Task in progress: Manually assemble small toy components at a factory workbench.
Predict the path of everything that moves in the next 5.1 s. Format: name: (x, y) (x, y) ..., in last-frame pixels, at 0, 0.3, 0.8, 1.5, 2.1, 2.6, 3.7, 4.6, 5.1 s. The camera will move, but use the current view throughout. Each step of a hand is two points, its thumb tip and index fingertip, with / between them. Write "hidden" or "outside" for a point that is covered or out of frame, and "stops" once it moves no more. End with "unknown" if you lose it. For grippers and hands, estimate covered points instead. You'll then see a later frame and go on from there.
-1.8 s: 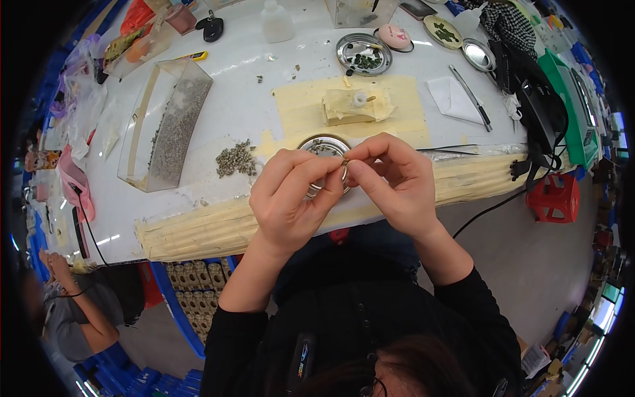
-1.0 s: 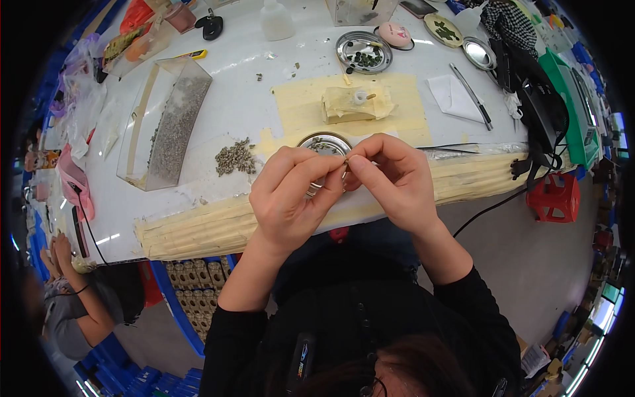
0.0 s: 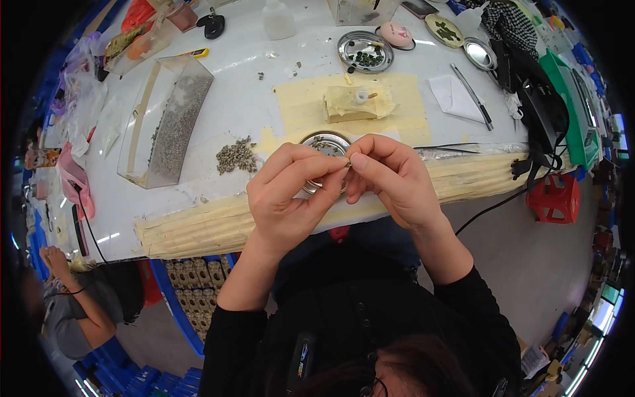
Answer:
tiny metal toy component: (348, 164) (349, 164) (340, 156) (346, 161) (344, 158) (344, 156) (347, 163) (328, 171) (313, 170)
left hand: (334, 169)/(338, 159) (338, 171)/(339, 159) (334, 163)/(333, 152) (337, 167)/(336, 158) (335, 165)/(332, 154) (337, 163)/(334, 153) (335, 169)/(338, 160) (319, 179)/(319, 171) (299, 176)/(300, 167)
right hand: (356, 156)/(346, 161) (355, 156)/(344, 162) (350, 162)/(350, 154) (354, 156)/(346, 161) (347, 169)/(347, 158) (347, 162)/(351, 153) (357, 154)/(346, 163) (383, 157)/(386, 154) (378, 160)/(382, 158)

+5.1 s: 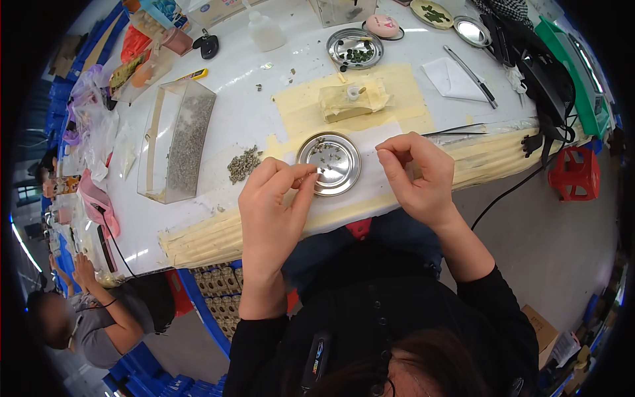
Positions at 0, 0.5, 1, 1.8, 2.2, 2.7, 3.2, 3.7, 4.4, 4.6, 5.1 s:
tiny metal toy component: (319, 171) (261, 183) (270, 173) (342, 175) (337, 184) (338, 186) (338, 187) (340, 188) (349, 188) stops
left hand: (307, 178)/(306, 169) (256, 193)/(253, 185) (265, 181)/(262, 178) (329, 191)/(338, 169) (328, 188)/(325, 178) (329, 193)/(329, 181) (333, 193)/(329, 183) (332, 192)/(330, 184) (343, 196)/(337, 184) stops
right hand: (381, 153)/(385, 151) (382, 153)/(386, 150) (382, 153)/(385, 151) (347, 183)/(339, 183) (346, 187)/(343, 183) (346, 188)/(343, 186) (345, 192)/(338, 188) unknown

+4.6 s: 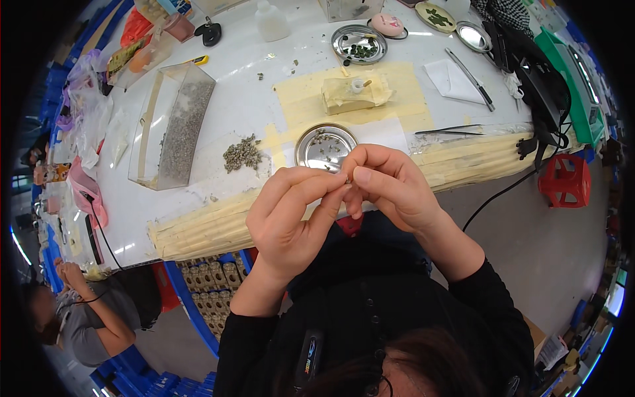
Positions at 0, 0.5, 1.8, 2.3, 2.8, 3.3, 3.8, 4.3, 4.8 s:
tiny metal toy component: (350, 179) (349, 181) (337, 174) (335, 179) (335, 174) (338, 178) (338, 181) (335, 173) (337, 175)
left hand: (340, 186)/(337, 172) (340, 185)/(339, 173) (331, 185)/(330, 170) (329, 187)/(328, 175) (331, 184)/(326, 174) (334, 186)/(329, 175) (333, 188)/(328, 180) (327, 181)/(329, 170) (326, 183)/(332, 174)
right hand: (355, 173)/(344, 180) (352, 178)/(349, 178) (348, 175)/(349, 166) (345, 181)/(344, 172) (344, 179)/(346, 169) (346, 181)/(347, 169) (344, 185)/(347, 173) (345, 177)/(345, 164) (349, 177)/(341, 164)

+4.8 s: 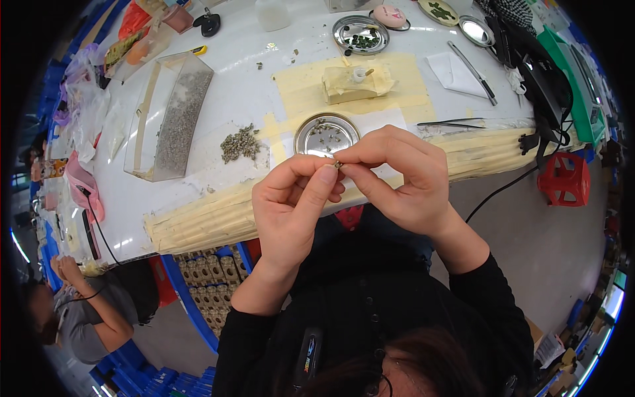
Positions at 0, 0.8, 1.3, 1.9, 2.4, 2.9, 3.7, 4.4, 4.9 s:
left hand: (326, 173)/(333, 164) (331, 182)/(333, 169) (330, 181)/(332, 170) (325, 174)/(332, 164) (330, 180)/(334, 169) (333, 184)/(332, 173) (334, 188)/(331, 182) (332, 182)/(327, 171) (333, 179)/(328, 165)
right hand: (350, 167)/(342, 153) (348, 171)/(344, 159) (348, 170)/(344, 160) (348, 168)/(341, 155) (349, 167)/(343, 156) (349, 175)/(346, 162) (348, 177)/(344, 167) (349, 176)/(346, 161) (350, 175)/(347, 160)

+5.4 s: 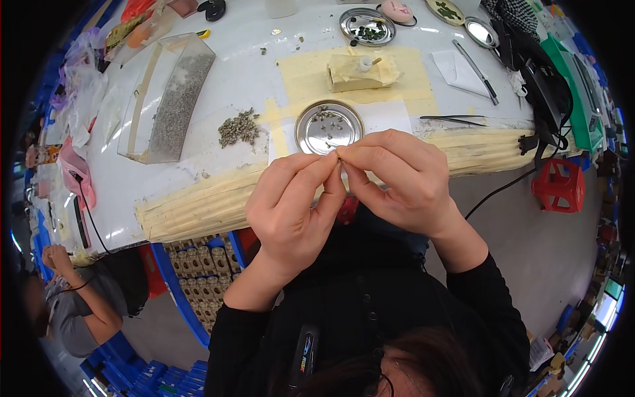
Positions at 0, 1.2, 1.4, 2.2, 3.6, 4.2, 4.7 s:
left hand: (333, 168)/(332, 154) (326, 167)/(326, 160) (325, 166)/(322, 159) (326, 167)/(333, 162) (322, 168)/(334, 165) (319, 165)/(332, 159) (317, 158)/(332, 154)

